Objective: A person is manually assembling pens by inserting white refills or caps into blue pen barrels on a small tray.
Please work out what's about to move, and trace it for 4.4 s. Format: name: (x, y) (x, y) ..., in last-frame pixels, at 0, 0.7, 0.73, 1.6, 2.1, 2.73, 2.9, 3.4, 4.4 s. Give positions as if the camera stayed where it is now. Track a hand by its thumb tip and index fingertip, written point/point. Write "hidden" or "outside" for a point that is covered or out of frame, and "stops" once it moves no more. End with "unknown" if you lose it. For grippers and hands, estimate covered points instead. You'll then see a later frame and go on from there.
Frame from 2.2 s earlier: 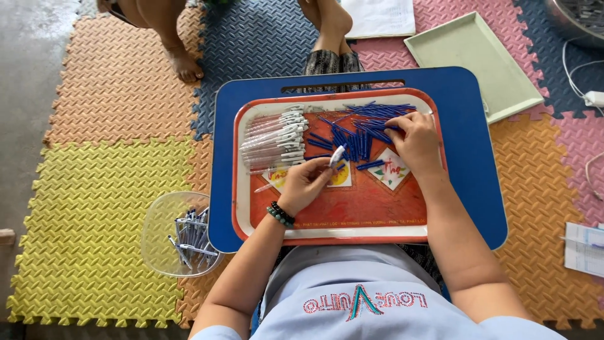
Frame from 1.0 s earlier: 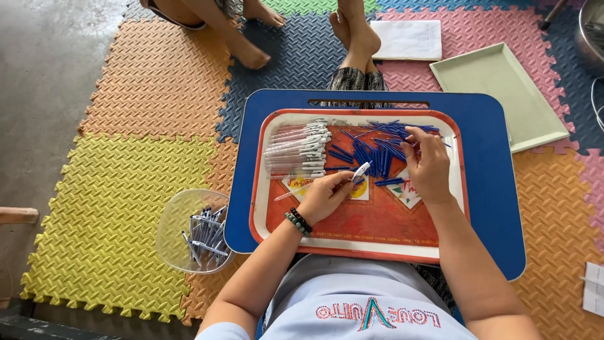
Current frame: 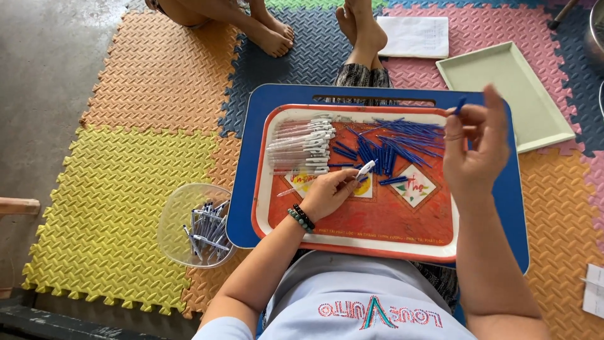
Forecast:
clear pen barrel with white clip: (362, 173) (361, 173) (361, 173) (358, 172) (359, 172) (355, 169) (355, 171) (348, 179) (351, 182)
short blue pen plunger: (460, 107) (388, 151) (388, 151) (387, 143) (376, 151) (365, 169) (367, 159) (377, 154) (378, 139)
left hand: (355, 184)/(360, 171) (355, 183)/(359, 172) (355, 183)/(359, 173) (355, 181)/(359, 171) (355, 181)/(359, 170) (353, 178)/(356, 166) (353, 178)/(355, 164) (347, 182)/(349, 149) (352, 187)/(355, 155)
right hand: (452, 116)/(488, 90) (385, 156)/(381, 137) (385, 156)/(381, 137) (387, 150)/(392, 129) (378, 157)/(382, 143) (368, 173)/(372, 160) (370, 162)/(367, 153) (378, 160)/(379, 147) (376, 145)/(380, 133)

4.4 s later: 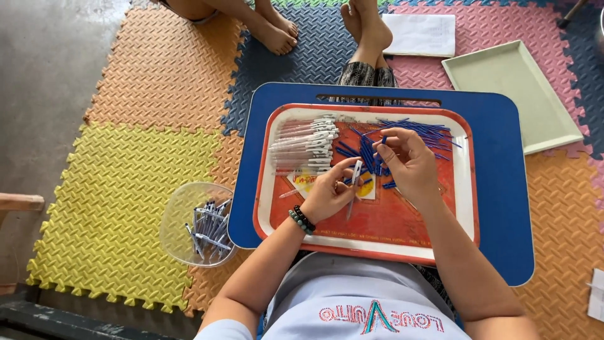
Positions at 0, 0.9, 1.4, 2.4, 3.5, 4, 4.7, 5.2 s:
clear pen barrel with white clip: (355, 183) (359, 180) (362, 181) (358, 175) (293, 147) (194, 191) hidden hidden
clear pen barrel with white clip: hidden hidden hidden hidden (310, 184) (310, 184) (320, 183) (351, 171)
short blue pen plunger: (383, 141) (380, 145) (379, 150) (373, 156) (287, 118) (195, 173) hidden hidden
left hand: (356, 188)/(359, 156) (358, 186)/(365, 161) (362, 186)/(368, 173) (358, 181)/(364, 170) (292, 152)/(292, 135) (199, 198)/(195, 189) (312, 185)/(317, 177) (342, 182)/(348, 172)
right hand: (381, 146)/(385, 134) (380, 146)/(384, 133) (376, 150)/(379, 137) (377, 150)/(373, 150) (359, 141)/(359, 138) (359, 140)/(361, 136) (360, 147)/(361, 141) (366, 153)/(371, 146)

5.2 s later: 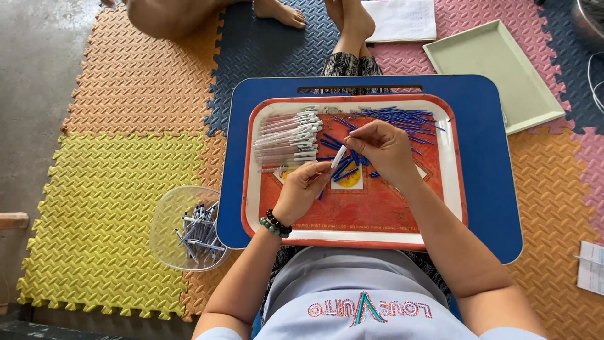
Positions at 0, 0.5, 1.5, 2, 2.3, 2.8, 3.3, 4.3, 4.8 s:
clear pen barrel with white clip: (335, 163) (336, 148) (336, 154) (339, 157) (339, 157) (340, 162) (344, 168) (340, 163) (342, 163)
thin blue ink refill: hidden (396, 130) (379, 144) (381, 144) (382, 142) (386, 141) (363, 151) hidden hidden
left hand: (328, 175)/(333, 164) (332, 157)/(336, 145) (334, 165)/(336, 149) (334, 168)/(337, 153) (334, 168)/(336, 153) (337, 173)/(342, 157) (339, 178)/(345, 164) (333, 174)/(339, 159) (333, 174)/(339, 159)
right hand: (349, 143)/(353, 136) (402, 135)/(403, 131) (407, 149)/(406, 149) (410, 146)/(411, 143) (413, 143)/(413, 138) (417, 135)/(417, 131) (368, 155)/(364, 138) (349, 177)/(353, 171) (352, 177)/(356, 171)

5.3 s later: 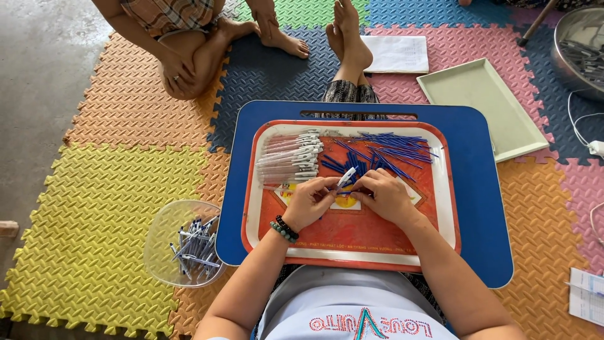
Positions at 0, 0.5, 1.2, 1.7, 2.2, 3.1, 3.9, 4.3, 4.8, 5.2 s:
short blue pen plunger: (348, 192) (348, 192) (349, 191) (357, 185) (363, 170) (360, 163) (354, 167) (358, 156) (358, 151) (356, 157)
right hand: (353, 195)/(356, 191) (353, 195)/(355, 190) (353, 194)/(355, 191) (357, 188)/(358, 183) (365, 177)/(361, 171) (365, 167)/(368, 159) (361, 167)/(358, 166) (360, 156)/(364, 151) (357, 149)/(360, 143) (362, 148)/(363, 143)

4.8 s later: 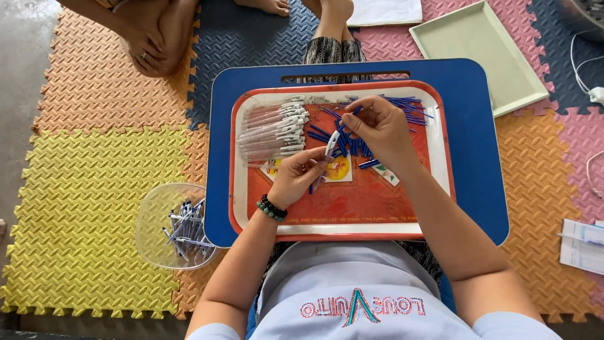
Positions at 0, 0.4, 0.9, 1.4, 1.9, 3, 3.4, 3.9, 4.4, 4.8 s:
clear pen barrel with white clip: hidden hidden hidden hidden hidden (280, 166) (284, 165) (304, 141) (325, 150) (332, 156)
short blue pen plunger: (347, 119) (346, 125) (346, 130) (343, 131) (342, 130) hidden hidden hidden hidden hidden
left hand: (325, 162)/(328, 146) (326, 165)/(329, 149) (324, 166)/(327, 150) (324, 164)/(326, 149) (324, 164)/(326, 150) (195, 180)/(194, 171) (278, 168)/(280, 164) (300, 152)/(301, 140) (329, 159)/(325, 140) (333, 166)/(332, 147)
right hand: (346, 116)/(349, 109) (352, 115)/(353, 109) (350, 122)/(348, 122) (345, 128)/(343, 129) (344, 128)/(341, 128) (316, 122)/(323, 116) (328, 125)/(331, 120) (328, 128)/(328, 122) (345, 117)/(345, 108) (338, 134)/(340, 125)

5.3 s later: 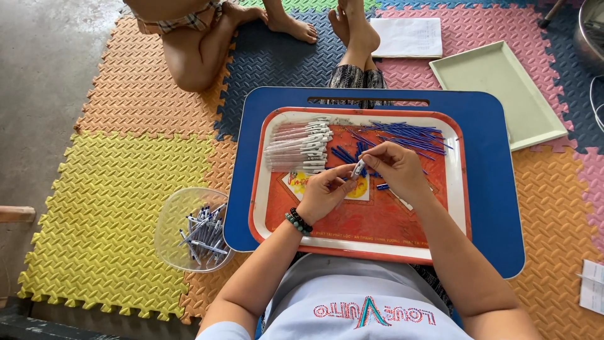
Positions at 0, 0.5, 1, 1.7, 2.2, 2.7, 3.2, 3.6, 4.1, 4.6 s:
clear pen barrel with white clip: (355, 174) (348, 168) (345, 167) (350, 171) (356, 175) (350, 171) (347, 179) (348, 184) (351, 187) (355, 185)
thin blue ink refill: hidden (413, 141) (406, 143) (378, 151) (374, 159) hidden hidden hidden hidden hidden
short blue pen plunger: hidden hidden hidden hidden hidden (394, 170) (385, 148) (370, 153) stops
left hand: (357, 183)/(357, 165) (352, 179)/(350, 161) (345, 173)/(345, 159) (348, 176)/(351, 162) (352, 182)/(356, 168) (350, 177)/(352, 161) (347, 185)/(344, 150) (348, 191)/(352, 157) (351, 192)/(356, 159) (356, 193)/(361, 167)
right hand: (366, 158)/(366, 155) (422, 148)/(420, 139) (417, 140)/(415, 136) (394, 147)/(389, 145) (385, 142)/(377, 141) (400, 163)/(398, 159) (392, 152)/(389, 146) (378, 153)/(378, 150) (372, 159)/(373, 150) (373, 152)/(377, 136)

